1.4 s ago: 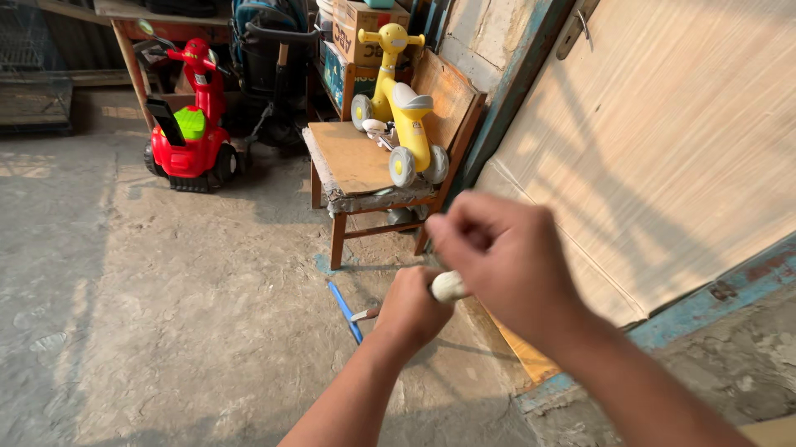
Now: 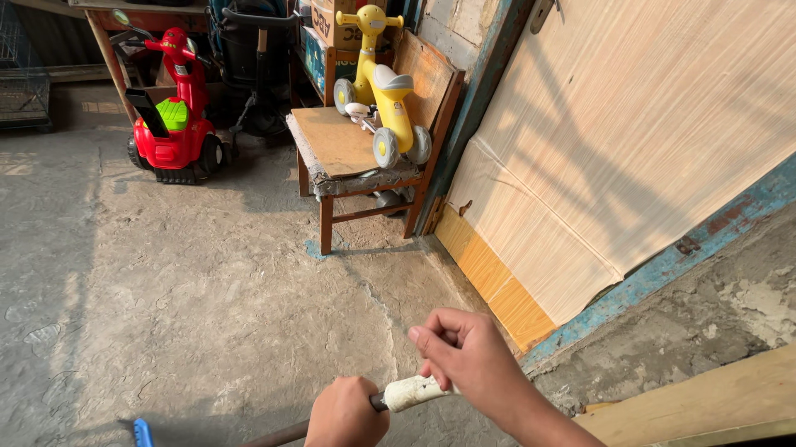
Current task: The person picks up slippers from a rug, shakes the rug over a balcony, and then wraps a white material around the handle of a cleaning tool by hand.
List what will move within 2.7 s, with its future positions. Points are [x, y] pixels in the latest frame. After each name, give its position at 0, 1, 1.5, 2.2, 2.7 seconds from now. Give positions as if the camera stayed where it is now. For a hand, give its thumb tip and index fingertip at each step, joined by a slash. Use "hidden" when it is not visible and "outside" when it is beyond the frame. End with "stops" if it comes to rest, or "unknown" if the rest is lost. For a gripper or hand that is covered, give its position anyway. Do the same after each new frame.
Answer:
broom with blue head and white-wrapped handle: [291, 433] [318, 426] [406, 296] [370, 330] [308, 336]
left hand: [379, 403]/[377, 407] [387, 407]/[388, 403] [482, 286]/[483, 285] [449, 307]/[447, 320] [374, 327]/[372, 322]
right hand: [412, 328]/[425, 352] [425, 327]/[440, 350] [465, 209]/[486, 234] [515, 194]/[523, 227] [354, 276]/[381, 288]

